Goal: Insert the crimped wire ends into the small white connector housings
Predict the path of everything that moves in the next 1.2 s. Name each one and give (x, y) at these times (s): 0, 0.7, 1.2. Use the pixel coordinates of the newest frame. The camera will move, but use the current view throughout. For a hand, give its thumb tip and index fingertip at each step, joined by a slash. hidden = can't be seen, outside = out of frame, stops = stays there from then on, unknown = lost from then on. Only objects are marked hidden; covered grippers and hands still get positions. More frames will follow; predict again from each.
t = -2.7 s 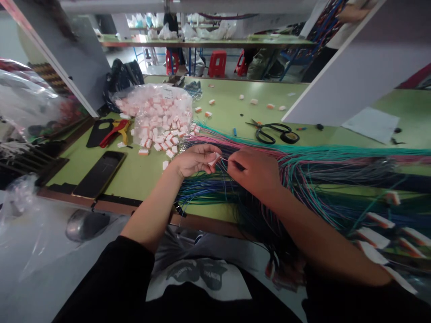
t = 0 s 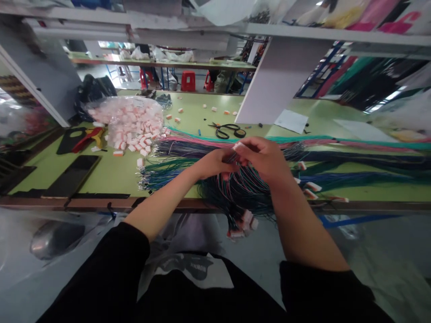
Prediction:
white connector housing with attached wires: (237, 146) (231, 146) (209, 134)
left hand: (238, 170)/(241, 165) (224, 157)/(218, 157) (208, 148)/(205, 148)
right hand: (230, 145)/(233, 148) (237, 136)/(239, 142) unknown

